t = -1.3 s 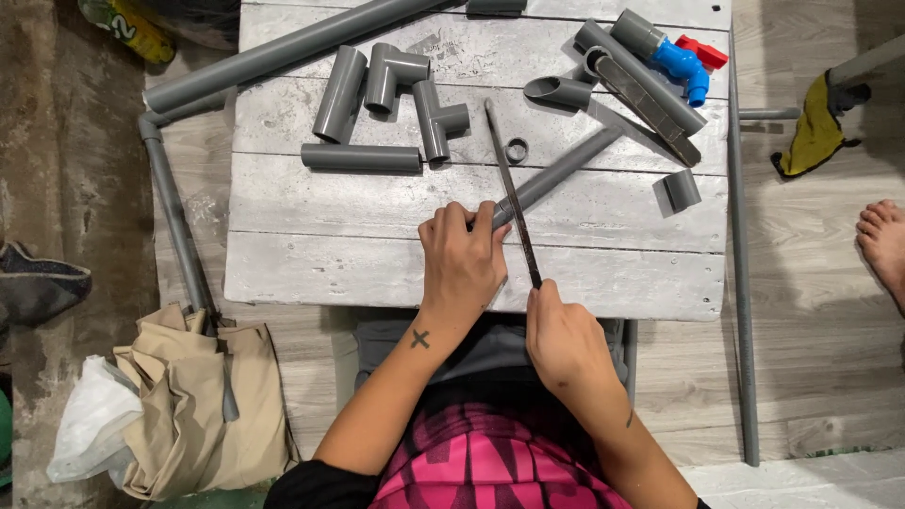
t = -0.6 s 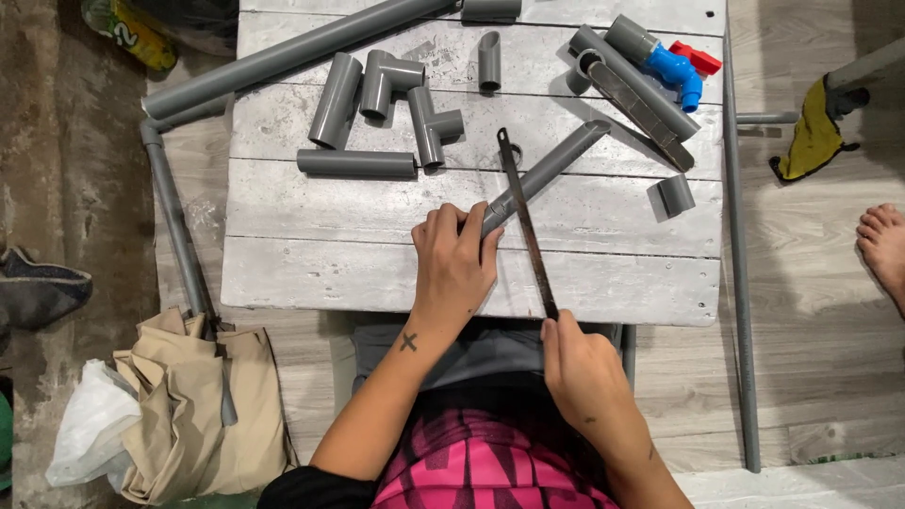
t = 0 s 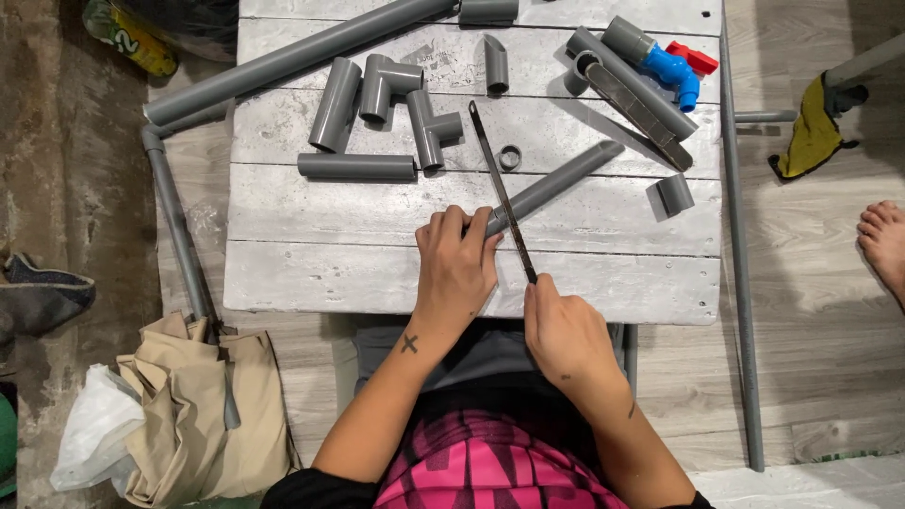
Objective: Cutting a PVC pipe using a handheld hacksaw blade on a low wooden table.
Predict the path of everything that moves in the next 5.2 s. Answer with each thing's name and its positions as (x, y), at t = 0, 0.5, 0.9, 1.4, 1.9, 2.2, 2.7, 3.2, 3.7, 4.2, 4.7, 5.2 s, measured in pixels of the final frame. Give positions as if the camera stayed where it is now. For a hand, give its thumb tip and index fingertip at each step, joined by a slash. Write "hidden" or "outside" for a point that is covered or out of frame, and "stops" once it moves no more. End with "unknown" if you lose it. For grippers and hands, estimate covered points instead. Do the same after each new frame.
dark hacksaw blade: (503, 195) (503, 200) (513, 222) (508, 214) (499, 190) (533, 228) (537, 233) (532, 188) (540, 179) (548, 189) (542, 226) (565, 252)
gray PVC pipe with angled tip: (547, 187) (546, 185) (543, 182) (540, 179) (541, 178) (541, 180) (535, 217) (555, 189) stops
left hand: (498, 233)/(488, 213) (496, 231)/(488, 213) (487, 232)/(485, 214) (496, 228)/(483, 214) (496, 228)/(483, 215) (494, 235)/(487, 217) (503, 264)/(492, 227) (569, 260)/(560, 240) (571, 245)/(579, 246) (560, 210)/(566, 219) (532, 176)/(542, 185) (485, 119)/(492, 115)
right hand: (531, 289)/(539, 313) (533, 294)/(544, 316) (541, 322)/(556, 341) (540, 310)/(548, 328) (529, 288)/(534, 310) (553, 328)/(562, 338) (554, 313)/(560, 339) (551, 276)/(549, 294) (556, 288)/(550, 302) (563, 296)/(560, 326) (565, 324)/(565, 350) (604, 339)/(607, 365)

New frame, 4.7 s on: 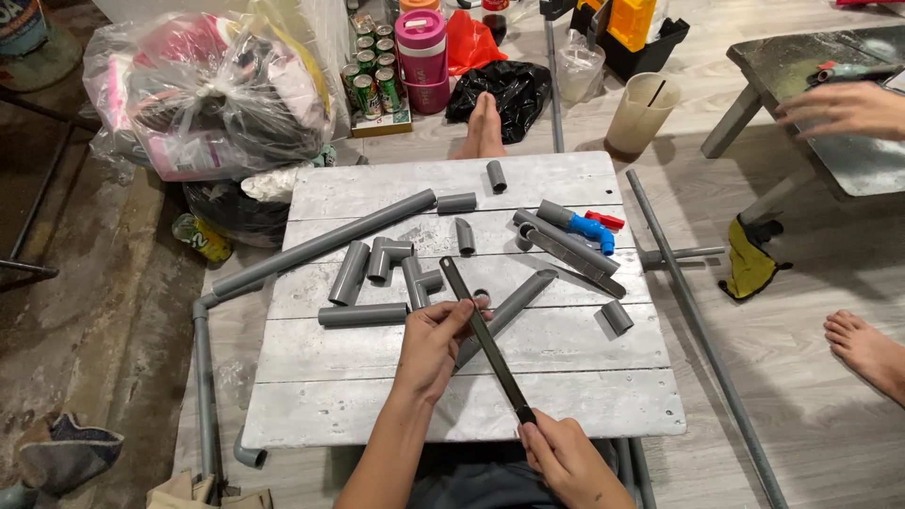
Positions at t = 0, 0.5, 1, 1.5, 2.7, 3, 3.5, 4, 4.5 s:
dark hacksaw blade: (488, 341) (518, 364) (561, 337) (567, 336) (550, 338) (545, 340) (544, 342) (541, 342) (507, 354)
left hand: (470, 303)/(480, 309) (438, 270)/(444, 267) (455, 285)/(453, 291) (388, 305)/(397, 302) (178, 370)/(168, 406) (177, 383)/(171, 376) (127, 387)/(140, 435) (214, 376)/(220, 373) (460, 357)/(445, 329)
right hand: (523, 425)/(528, 452) (561, 440)/(570, 467) (597, 420)/(600, 450) (601, 418)/(606, 449) (587, 418)/(593, 448) (586, 421)/(587, 450) (584, 423)/(586, 451) (581, 423)/(583, 447) (543, 436)/(537, 447)

